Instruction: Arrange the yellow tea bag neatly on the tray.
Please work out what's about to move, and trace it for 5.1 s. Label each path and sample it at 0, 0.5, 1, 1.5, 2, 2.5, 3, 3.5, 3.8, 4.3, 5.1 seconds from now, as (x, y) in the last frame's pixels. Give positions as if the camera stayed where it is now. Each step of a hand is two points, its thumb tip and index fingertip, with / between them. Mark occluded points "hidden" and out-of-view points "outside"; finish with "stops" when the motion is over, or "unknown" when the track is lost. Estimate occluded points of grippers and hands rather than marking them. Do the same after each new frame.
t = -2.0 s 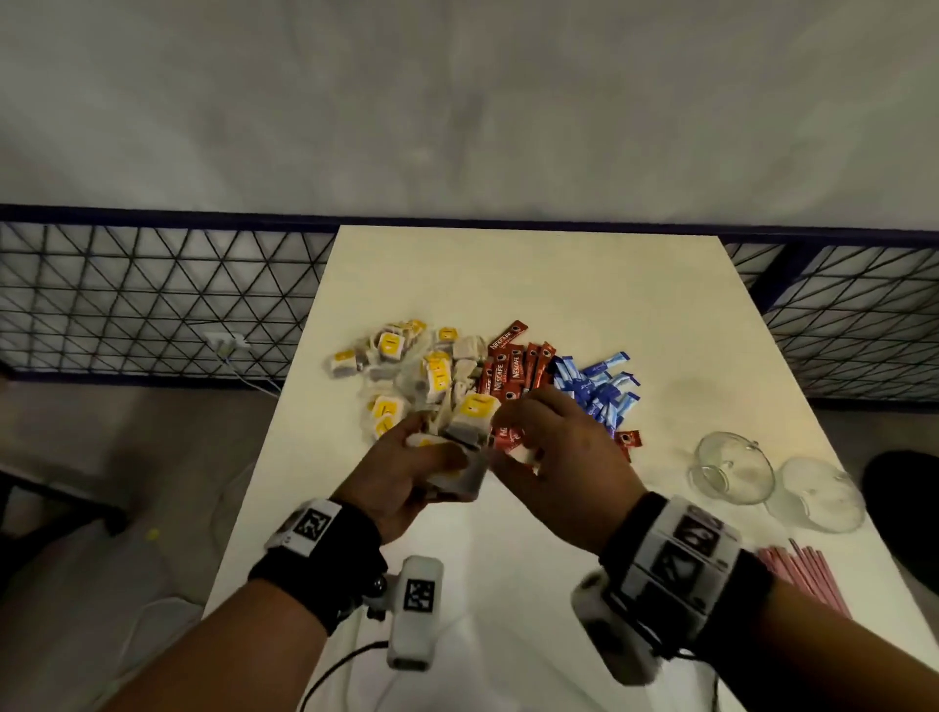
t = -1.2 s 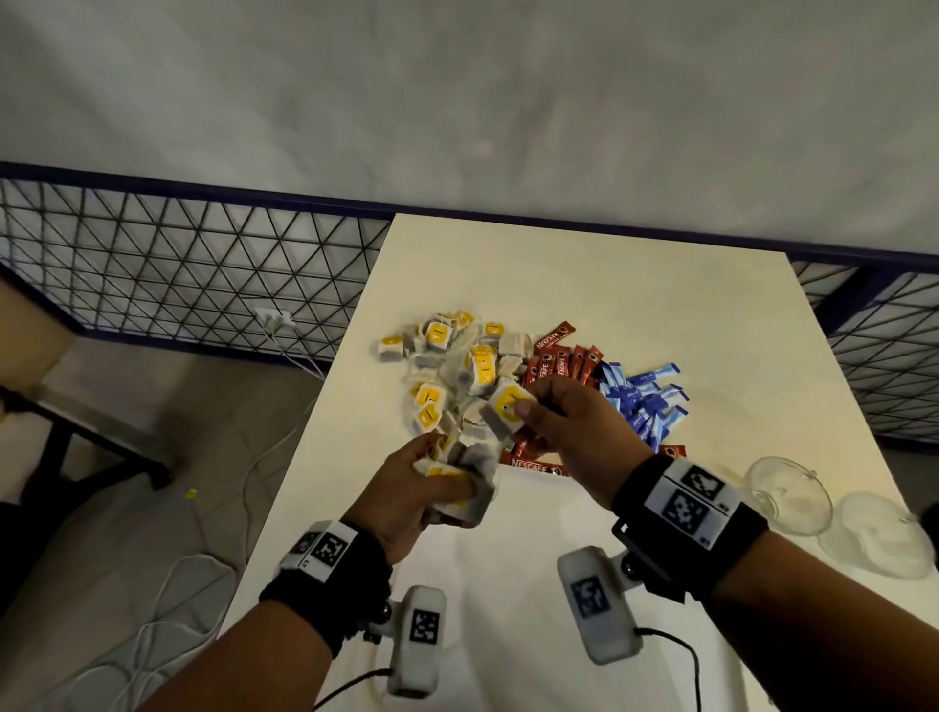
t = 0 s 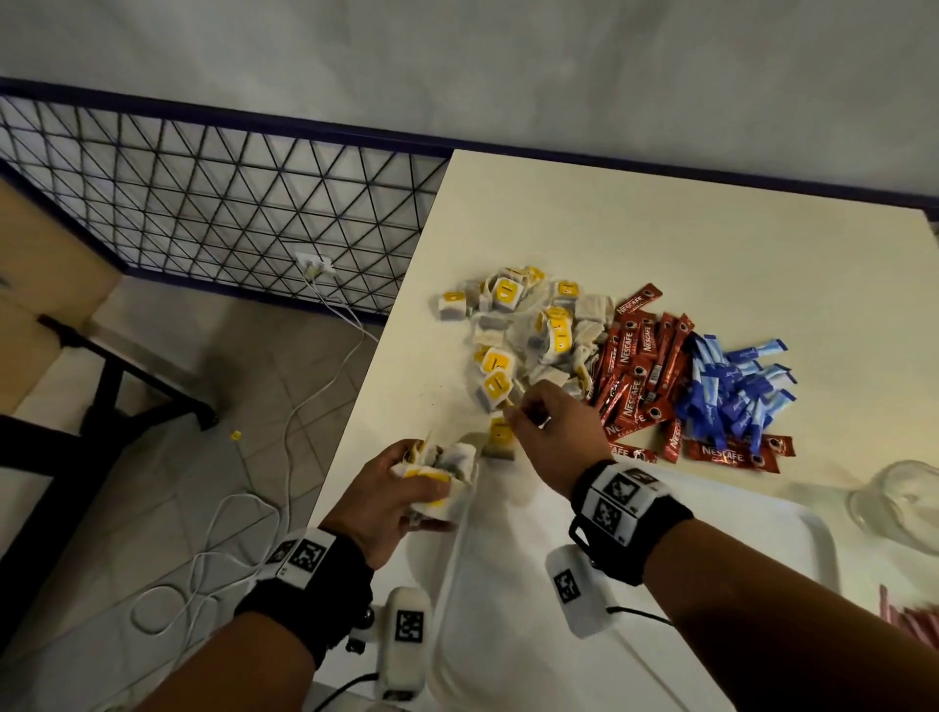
bunch of yellow-tagged tea bags: (439, 482) (485, 458) (498, 458) (443, 464) (430, 475) (439, 471) (485, 463) (519, 459) (491, 447) (450, 457) (459, 465)
yellow-tagged tea bag: hidden hidden (516, 461) (561, 441) (538, 434) stops
yellow-tagged tea bag: hidden hidden hidden hidden hidden hidden (493, 461) (536, 461) (595, 406) (567, 443) (565, 451)
left hand: (453, 493)/(450, 457) (484, 431)/(499, 424) (505, 432)/(524, 430) (447, 446)/(456, 438) (447, 465)/(450, 448) (446, 454)/(456, 445) (489, 416)/(515, 425) (534, 422)/(544, 423) (504, 419)/(511, 417) (460, 434)/(467, 433) (474, 446)/(480, 439)
right hand: (507, 410)/(522, 416) (510, 451)/(483, 423) (525, 466)/(519, 446) (567, 435)/(568, 441) (542, 434)/(550, 437) (533, 428)/(546, 432) (502, 473)/(489, 429) (538, 466)/(534, 440) (602, 405)/(601, 412) (576, 443)/(575, 446) (549, 416)/(545, 412)

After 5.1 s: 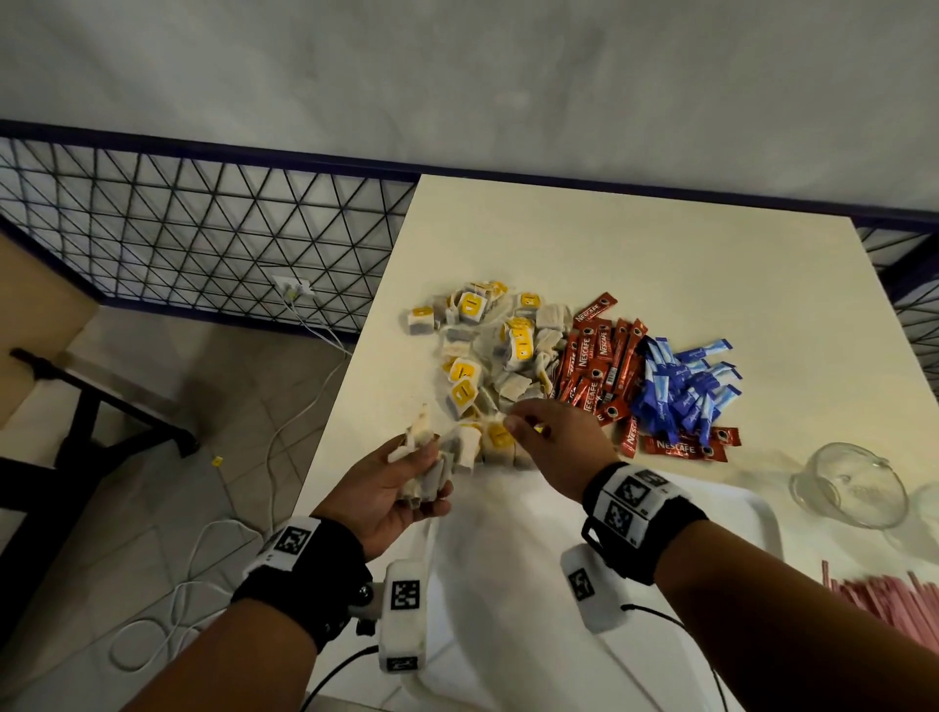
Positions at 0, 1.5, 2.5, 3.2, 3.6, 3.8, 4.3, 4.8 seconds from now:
bunch of yellow-tagged tea bags: (424, 467) (422, 477) (448, 483) (467, 464) (444, 475) (443, 474) (421, 477) (483, 486)
yellow-tagged tea bag: hidden hidden hidden (486, 435) (496, 445) (498, 443) (497, 454) (502, 453)
left hand: (436, 448)/(444, 441) (434, 454)/(440, 453) (472, 475)/(470, 467) (489, 460)/(485, 443) (468, 469)/(462, 451) (463, 468)/(459, 452) (448, 472)/(442, 460) (492, 493)/(500, 467)
right hand: (507, 417)/(506, 415) (534, 448)/(532, 452) (472, 436)/(458, 400) (500, 428)/(489, 425) (511, 435)/(492, 431) (503, 428)/(491, 430) (502, 446)/(490, 446) (532, 447)/(525, 443)

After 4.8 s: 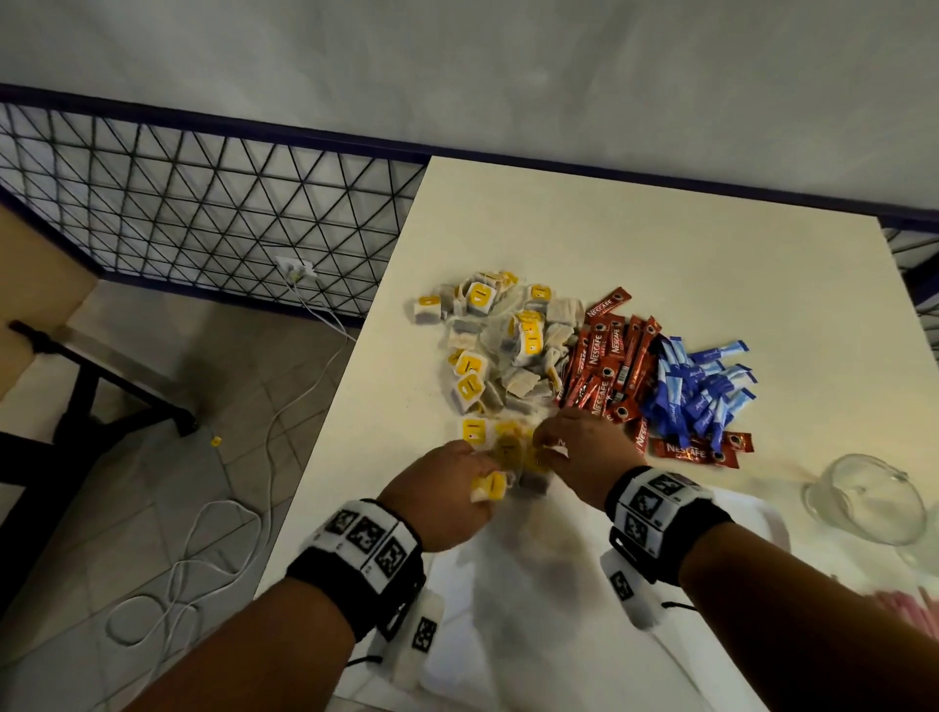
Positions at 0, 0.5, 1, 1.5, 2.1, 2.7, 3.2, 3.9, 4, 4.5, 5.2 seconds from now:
bunch of yellow-tagged tea bags: (489, 486) (505, 482) (487, 466) (453, 454) (460, 473) (395, 491) (401, 478) (428, 467) (433, 465) (454, 457) (491, 453)
yellow-tagged tea bag: hidden hidden hidden hidden (469, 436) (470, 471) (470, 457) (476, 448) stops
left hand: (497, 494)/(506, 467) (491, 489)/(504, 462) (473, 476)/(487, 444) (480, 438)/(481, 427) (488, 472)/(490, 445) (421, 482)/(415, 458) (428, 485)/(423, 459) (477, 473)/(478, 446) (479, 471)/(478, 443) (472, 432)/(473, 422) (434, 386)/(521, 411)
right hand: (540, 447)/(532, 442) (539, 473)/(531, 434) (543, 465)/(531, 436) (496, 429)/(477, 407) (484, 415)/(463, 414) (470, 459)/(459, 446) (478, 436)/(470, 435) (538, 478)/(526, 457) (542, 473)/(525, 453) (504, 437)/(493, 420) (506, 454)/(502, 446)

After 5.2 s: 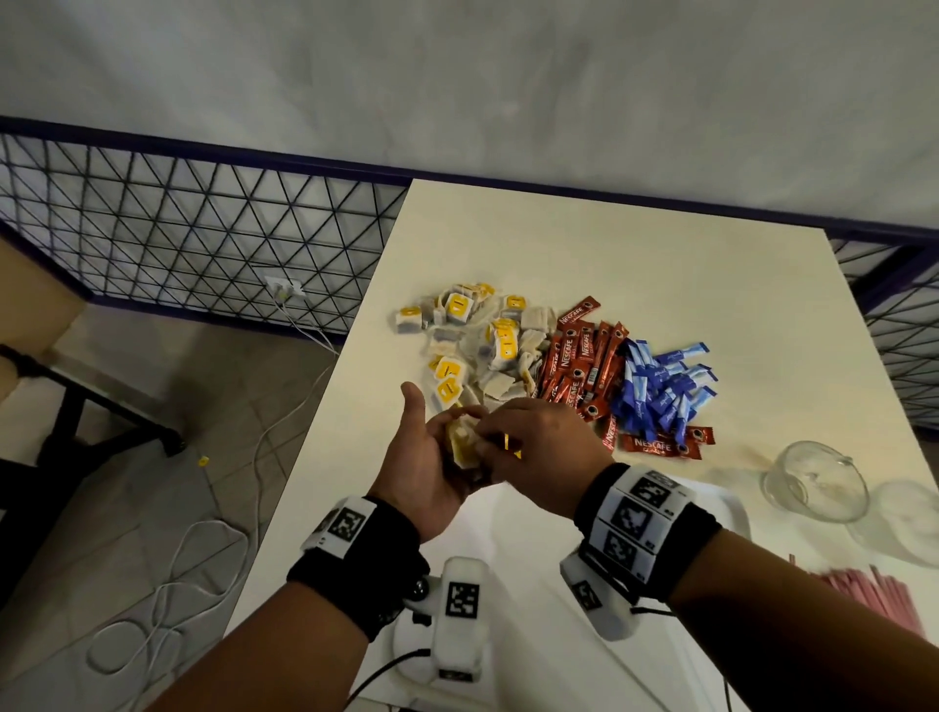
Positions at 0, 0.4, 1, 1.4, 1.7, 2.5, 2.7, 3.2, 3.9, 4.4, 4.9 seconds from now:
bunch of yellow-tagged tea bags: (464, 443) (461, 461) (424, 499) (420, 496) (419, 495) hidden hidden hidden (446, 458) (451, 473) (422, 472)
white tea bag: hidden (518, 423) (522, 475) (520, 476) (517, 478) (514, 467) (514, 466) (513, 466) hidden hidden (510, 475)
yellow-tagged tea bag: hidden hidden hidden hidden hidden hidden hidden hidden hidden (472, 467) (479, 446)
left hand: (410, 383)/(492, 405) (473, 412)/(472, 425) (442, 458)/(435, 463) (440, 458)/(430, 461) (439, 459)/(431, 460) (470, 468)/(479, 454) (466, 464)/(474, 455) (479, 455)/(485, 444) (411, 400)/(468, 422) (465, 410)/(481, 440) (434, 431)/(436, 446)
right hand: (476, 441)/(473, 436) (533, 420)/(526, 430) (523, 479)/(525, 479) (527, 473)/(527, 474) (521, 474)/(522, 469) (531, 464)/(528, 452) (528, 464)/(528, 455) (519, 451)/(533, 449) (460, 440)/(451, 420) (479, 461)/(450, 447) (488, 424)/(486, 423)

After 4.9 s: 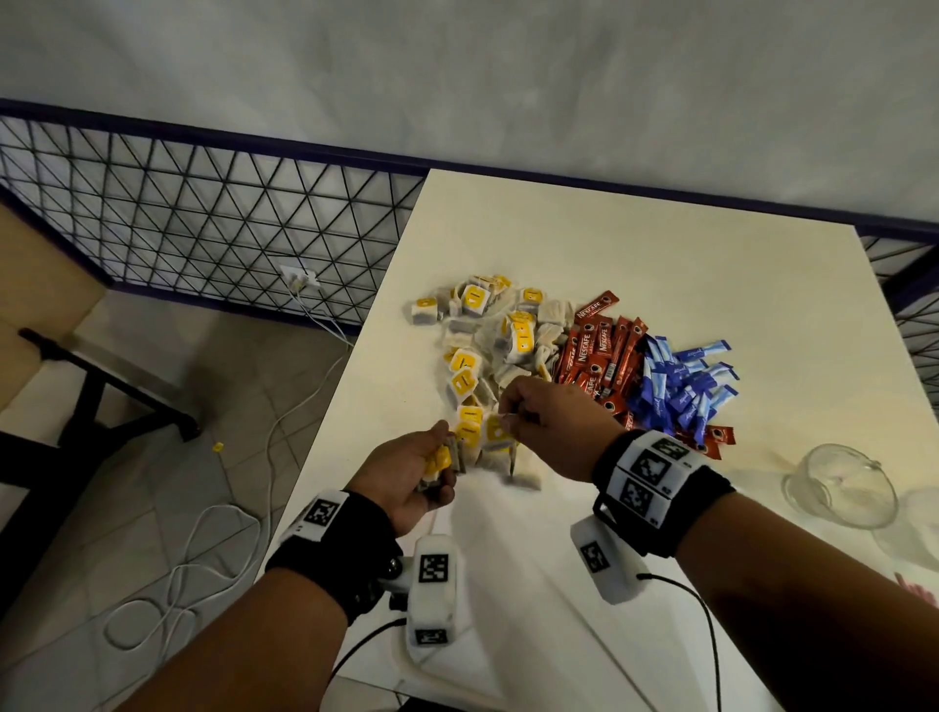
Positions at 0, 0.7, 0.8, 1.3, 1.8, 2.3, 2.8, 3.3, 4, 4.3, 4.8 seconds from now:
bunch of yellow-tagged tea bags: (437, 464) (425, 481) (433, 484) (437, 469) (442, 453) (440, 452) (441, 465) (415, 428) (427, 438) (433, 443) (443, 451)
yellow-tagged tea bag: (499, 439) (494, 462) (493, 458) stops
yellow-tagged tea bag: hidden hidden hidden hidden hidden hidden (450, 455) (452, 433) (464, 452) (463, 452) hidden
left hand: (449, 422)/(452, 438) (437, 443)/(438, 457) (447, 444)/(447, 453) (459, 436)/(461, 430) (458, 413)/(458, 420) (406, 385)/(464, 416) (422, 383)/(464, 435) (452, 429)/(441, 441) (465, 441)/(449, 448) (462, 440)/(441, 444) (430, 388)/(462, 416)
right hand: (505, 417)/(503, 416) (505, 443)/(511, 447) (507, 444)/(512, 445) (489, 475)/(496, 461) (485, 440)/(484, 423) (467, 449)/(429, 420) (453, 453)/(440, 445) (461, 417)/(463, 418) (532, 475)/(528, 466) (524, 480)/(512, 476) (493, 422)/(488, 406)

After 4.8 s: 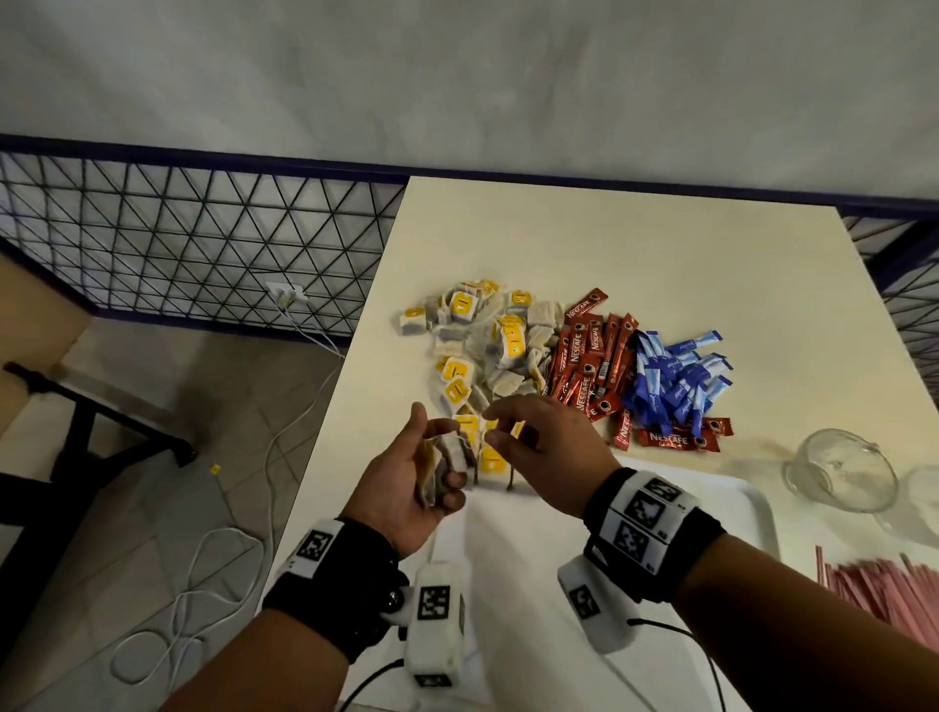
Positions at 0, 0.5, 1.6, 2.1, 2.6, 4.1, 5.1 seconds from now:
bunch of yellow-tagged tea bags: (439, 465) (483, 469) hidden hidden hidden hidden hidden
yellow-tagged tea bag: hidden (495, 469) (523, 477) (531, 487) (527, 485) hidden (525, 499)
left hand: (422, 402)/(456, 428) (446, 401)/(512, 416) (528, 474)/(490, 497) (489, 476)/(479, 479) (483, 469)/(474, 481) (440, 396)/(490, 420) (498, 476)/(481, 487)
right hand: (488, 432)/(482, 416) (492, 455)/(501, 457) (522, 450)/(522, 459) (545, 466)/(537, 467) (546, 477)/(541, 470) (485, 470)/(501, 463) (500, 459)/(503, 462)

